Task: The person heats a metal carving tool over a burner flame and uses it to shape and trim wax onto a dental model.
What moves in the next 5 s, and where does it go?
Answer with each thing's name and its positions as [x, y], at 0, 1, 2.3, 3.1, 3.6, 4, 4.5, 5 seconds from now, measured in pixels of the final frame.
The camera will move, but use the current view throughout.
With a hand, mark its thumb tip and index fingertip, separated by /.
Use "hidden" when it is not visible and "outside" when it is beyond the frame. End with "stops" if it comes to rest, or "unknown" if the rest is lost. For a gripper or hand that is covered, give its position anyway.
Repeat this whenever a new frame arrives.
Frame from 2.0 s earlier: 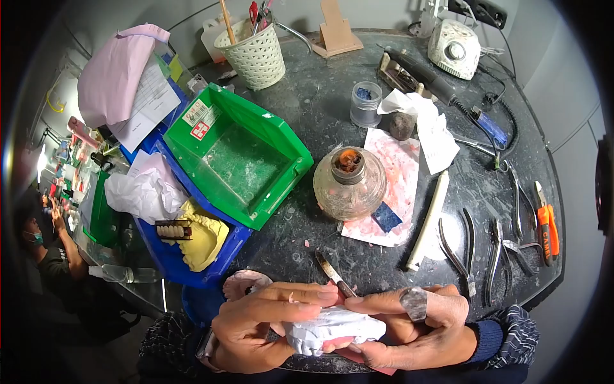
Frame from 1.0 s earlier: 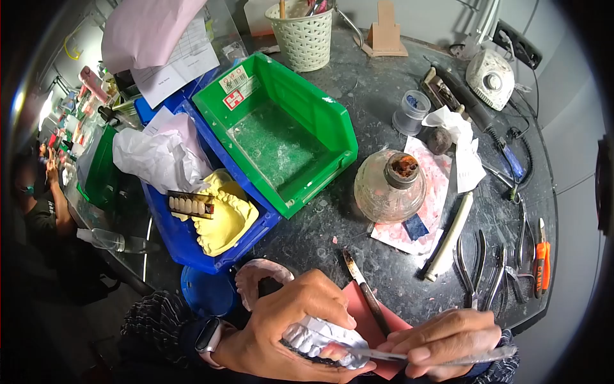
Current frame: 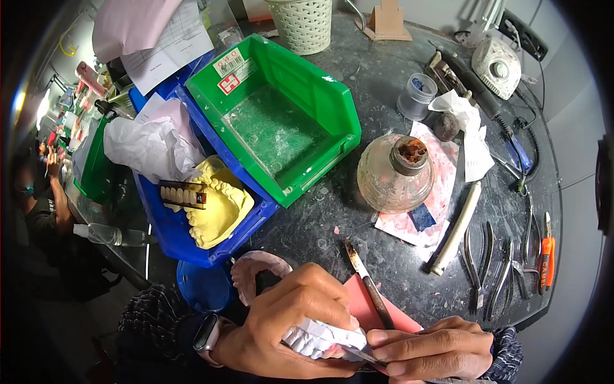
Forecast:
white dental model with pink wax and teeth: [324, 340] [324, 342] [326, 343] [355, 323] [389, 312] [389, 307] [355, 316] [347, 323]
flat steel scalpel: [374, 363] [368, 364] [373, 366] [486, 324] [482, 350] [487, 352] [473, 354] [443, 370]
left hand: [358, 367]/[349, 322] [365, 369]/[354, 321] [356, 375]/[352, 321] [315, 382]/[340, 274] [366, 362]/[389, 294] [369, 349]/[394, 299] [355, 347]/[340, 255] [358, 335]/[328, 285]
right hand: [396, 377]/[396, 370] [403, 359]/[394, 352] outside [485, 341]/[486, 300] [485, 372]/[455, 351] [469, 382]/[450, 352] [453, 379]/[463, 358] [421, 371]/[396, 360]

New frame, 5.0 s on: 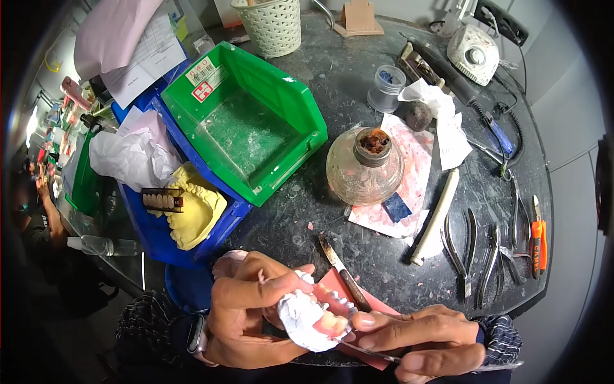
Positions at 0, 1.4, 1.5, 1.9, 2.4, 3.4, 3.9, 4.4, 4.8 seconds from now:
white dental model with pink wax and teeth: [317, 315] [315, 313] [316, 312] [323, 294] [333, 317] [351, 295] [347, 295] [344, 294] [343, 294]
flat steel scalpel: [422, 363] [506, 271] [500, 274] [506, 266] [450, 274] [435, 262] [436, 266] [434, 271] [435, 271]
left hand: [333, 327]/[289, 276] [337, 332]/[288, 281] [334, 331]/[287, 279] [337, 331]/[297, 241] [351, 331]/[306, 297] [312, 317]/[303, 217] [305, 309]/[295, 215] [301, 305]/[295, 215] [299, 300]/[296, 215]
right hand: [400, 364]/[371, 353] [538, 281]/[496, 265] [532, 277]/[491, 266] [531, 258]/[498, 254] [422, 290]/[424, 268] [394, 318]/[428, 285] [400, 326]/[427, 288] [405, 319]/[429, 299] [400, 321]/[428, 300]

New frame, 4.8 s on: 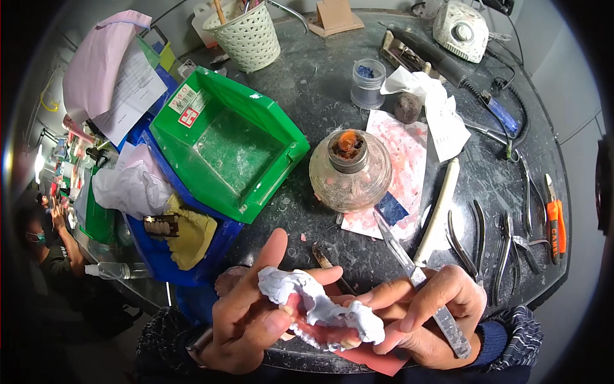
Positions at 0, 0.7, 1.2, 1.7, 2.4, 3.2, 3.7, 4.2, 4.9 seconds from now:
white dental model with pink wax and teeth: [320, 309] [321, 308] [257, 280] [212, 252] [122, 259] [199, 344] [202, 369] [214, 383] outside
flat steel scalpel: [422, 283] [422, 281] [489, 252] [407, 283] [394, 294] [380, 305] stops
left hand: [282, 314]/[275, 232] [282, 315]/[276, 233] [261, 342]/[200, 209] [140, 288]/[181, 210] [79, 265]/[114, 209] [161, 359]/[200, 298] [160, 366]/[210, 327] outside/[207, 348] outside/[270, 373]
right hand: [384, 337]/[415, 315] [386, 329]/[413, 310] [506, 313]/[484, 269] [423, 299]/[414, 283] [467, 305]/[473, 296] [292, 370]/[269, 354] [292, 366]/[273, 358] [299, 378]/[276, 377] outside

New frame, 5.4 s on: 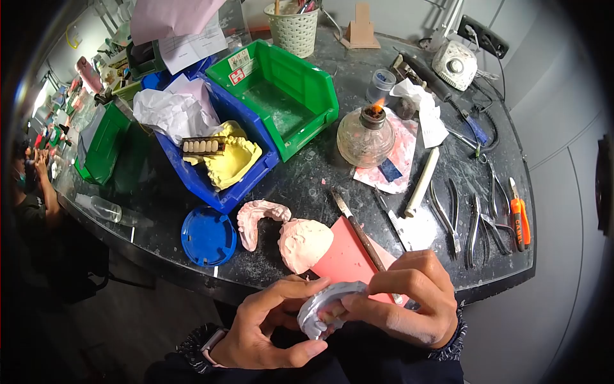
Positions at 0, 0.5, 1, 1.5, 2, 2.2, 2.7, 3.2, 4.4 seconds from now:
white dental model with pink wax and teeth: [328, 309] [323, 321] [328, 318] [331, 314] [333, 313] [335, 305] [318, 304] [314, 306] [276, 282]
left hand: [323, 347]/[325, 280] [305, 340]/[326, 284] [310, 348]/[325, 284] [316, 346]/[325, 280] [327, 350]/[330, 284] [327, 341]/[324, 278] [332, 333]/[310, 280] [329, 327]/[309, 288] [262, 312]/[262, 245]
right hand: [367, 318]/[354, 300] [372, 328]/[367, 314] [389, 311]/[415, 298] [393, 323]/[400, 320] [387, 304]/[395, 305] [380, 273]/[380, 264] [415, 247]/[428, 229] [384, 261]/[399, 242] [369, 278]/[368, 260]

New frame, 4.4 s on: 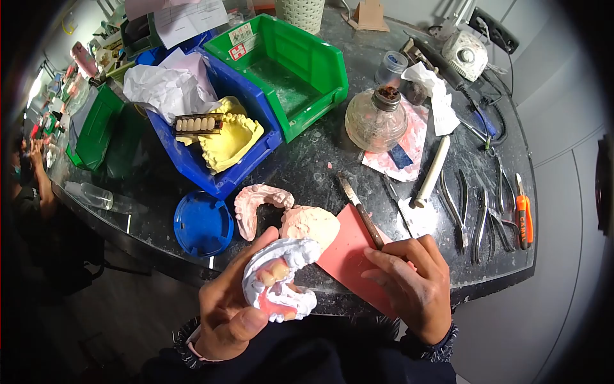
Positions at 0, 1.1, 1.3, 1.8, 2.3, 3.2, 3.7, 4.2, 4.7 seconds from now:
white dental model with pink wax and teeth: [278, 278] [317, 307] [322, 315] [331, 329] [331, 327] [341, 349] [345, 343] [343, 339] [343, 332]
left hand: [263, 315]/[262, 235] [299, 340]/[310, 260] [311, 343]/[323, 270] [310, 336]/[337, 284] [316, 344]/[330, 283] [337, 376]/[351, 341] [341, 372]/[352, 344] [341, 372]/[348, 332] [343, 366]/[337, 324]
right hand: [377, 273]/[378, 253] [358, 328]/[367, 313] [357, 316]/[371, 298] [371, 315]/[372, 297] [356, 329]/[362, 292] [382, 355]/[376, 339] [388, 359]/[384, 340] [381, 339]/[380, 327] [370, 331]/[386, 323]

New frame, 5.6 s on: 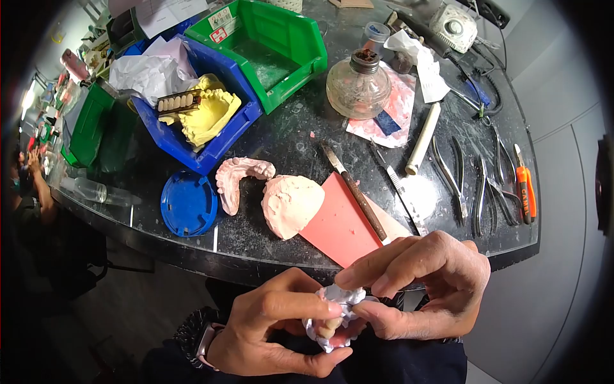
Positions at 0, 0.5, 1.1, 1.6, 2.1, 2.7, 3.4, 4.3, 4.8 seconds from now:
white dental model with pink wax and teeth: [335, 319] [329, 315] [331, 309] [331, 289] [318, 234] [305, 204] [386, 234] stops
wax knife with wooden handle: [357, 195] [357, 195] [357, 195] [357, 195] [363, 183] [470, 207] [431, 272] [424, 265] [425, 275]
left hand: [344, 351]/[337, 301] [339, 350]/[319, 293] [312, 342]/[296, 260] [317, 336]/[294, 246] [297, 290]/[274, 192] [304, 243]/[261, 176] [391, 261]/[372, 216] [398, 262]/[370, 216] [394, 266]/[377, 215]
right hand: [369, 308]/[378, 287] [365, 300]/[364, 280] [380, 262]/[364, 245] [416, 239]/[390, 218] [396, 240]/[374, 222] [472, 247]/[492, 255] [422, 301]/[432, 290] [417, 288]/[422, 282] [420, 297]/[423, 291]

